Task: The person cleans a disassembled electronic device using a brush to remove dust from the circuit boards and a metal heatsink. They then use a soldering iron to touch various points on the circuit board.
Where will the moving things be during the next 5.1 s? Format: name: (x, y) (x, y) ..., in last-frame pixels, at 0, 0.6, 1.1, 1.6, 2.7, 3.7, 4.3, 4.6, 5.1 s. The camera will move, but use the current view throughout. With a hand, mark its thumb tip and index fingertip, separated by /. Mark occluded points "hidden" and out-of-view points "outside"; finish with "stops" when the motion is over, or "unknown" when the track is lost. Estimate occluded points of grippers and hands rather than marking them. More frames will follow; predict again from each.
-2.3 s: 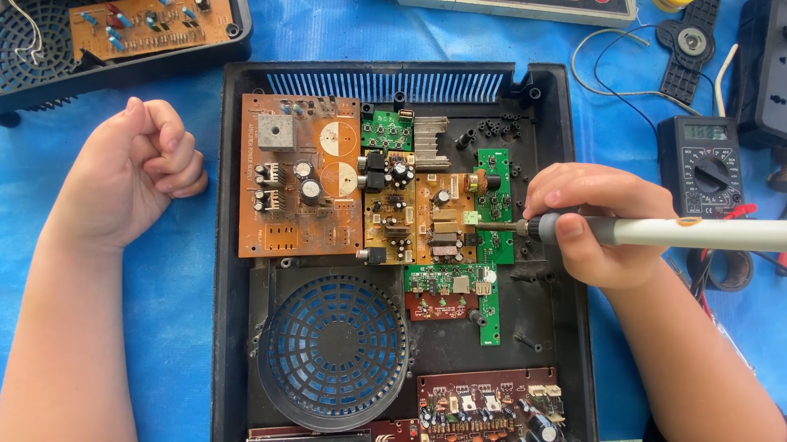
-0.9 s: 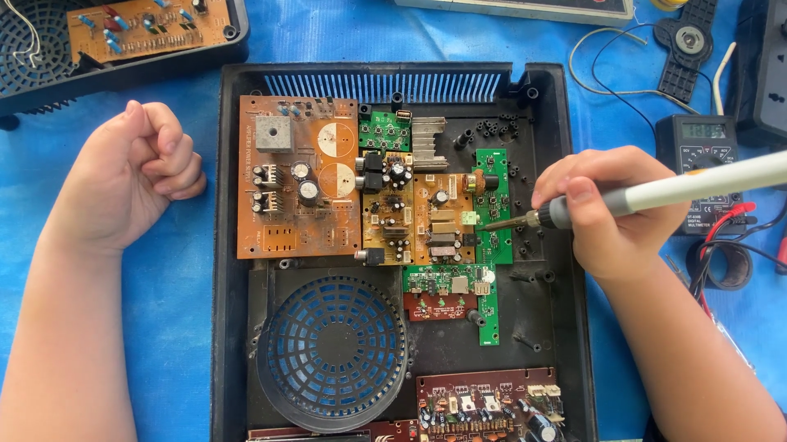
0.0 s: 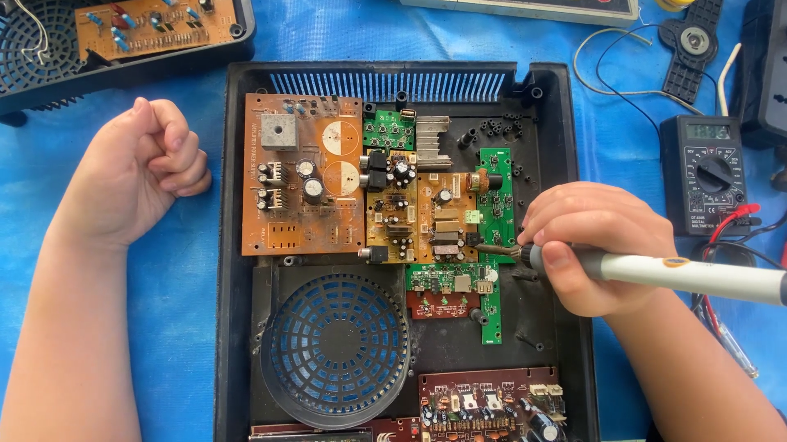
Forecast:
white and gray soldering iron: (637, 269) (652, 260) (641, 263) (678, 228) (640, 192) (637, 251) (625, 281) (625, 285) (624, 294)
right hand: (546, 237)/(542, 244) (564, 231)/(554, 233) (549, 231)/(543, 235) (600, 208)/(583, 196) (561, 181)/(546, 175) (552, 247)/(542, 215) (536, 267)/(533, 249) (538, 269)/(535, 247) (536, 274)/(533, 257)

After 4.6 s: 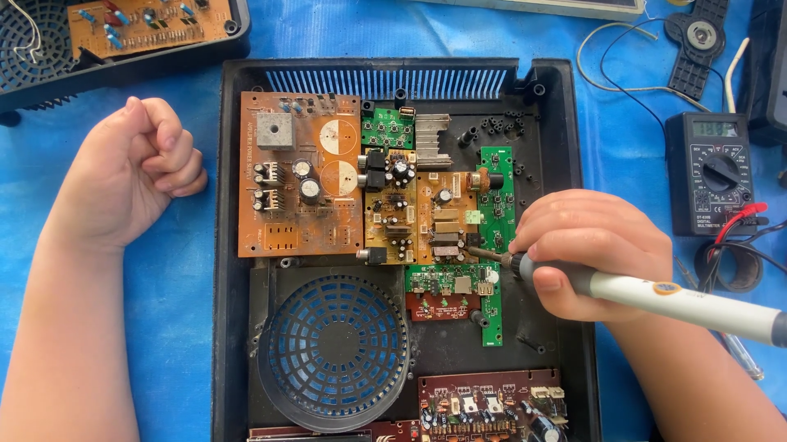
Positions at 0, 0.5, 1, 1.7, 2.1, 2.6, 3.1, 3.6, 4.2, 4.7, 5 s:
white and gray soldering iron: (630, 291) (628, 300) (635, 269) (635, 269) (625, 303) (612, 307) (613, 313) (599, 329) (629, 302) (613, 294) (616, 295)
right hand: (540, 273)/(537, 250) (537, 278)/(534, 261) (543, 252)/(537, 249) (544, 255)/(535, 251) (533, 286)/(525, 271) (520, 290)/(516, 275) (521, 294)/(516, 278) (507, 308)/(499, 285) (537, 291)/(520, 276) (519, 283)/(510, 272) (523, 283)/(514, 271)

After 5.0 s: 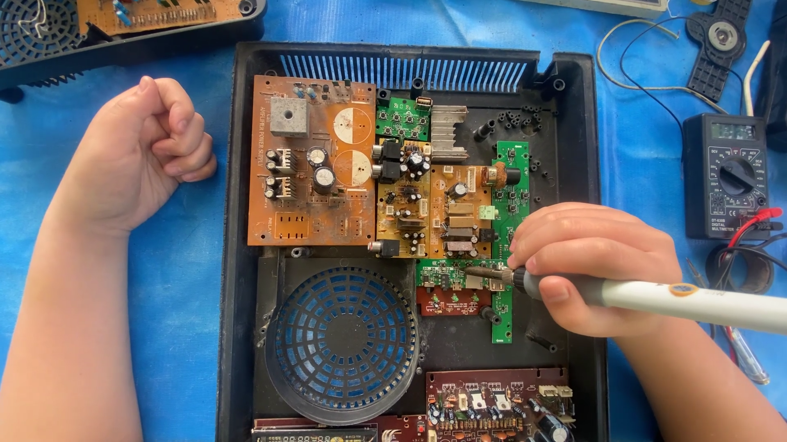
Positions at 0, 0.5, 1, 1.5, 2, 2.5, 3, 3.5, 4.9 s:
white and gray soldering iron: (642, 296) (691, 266) (688, 249) (664, 223) (658, 217) (659, 222) (662, 228) (612, 267) (632, 230)
left hand: (162, 83)/(176, 134) (165, 85)/(176, 134) (163, 82)/(181, 133) (157, 83)/(170, 130) (120, 63)/(147, 114) (131, 54)/(149, 109) (147, 50)/(152, 104) stops
right hand: (545, 280)/(534, 269) (613, 250)/(587, 238) (611, 219)/(594, 210) (553, 199)/(549, 189) (546, 192)/(537, 191) (548, 197)/(535, 194) (553, 203)/(551, 191) (519, 237)/(526, 207) (522, 216)/(536, 190)

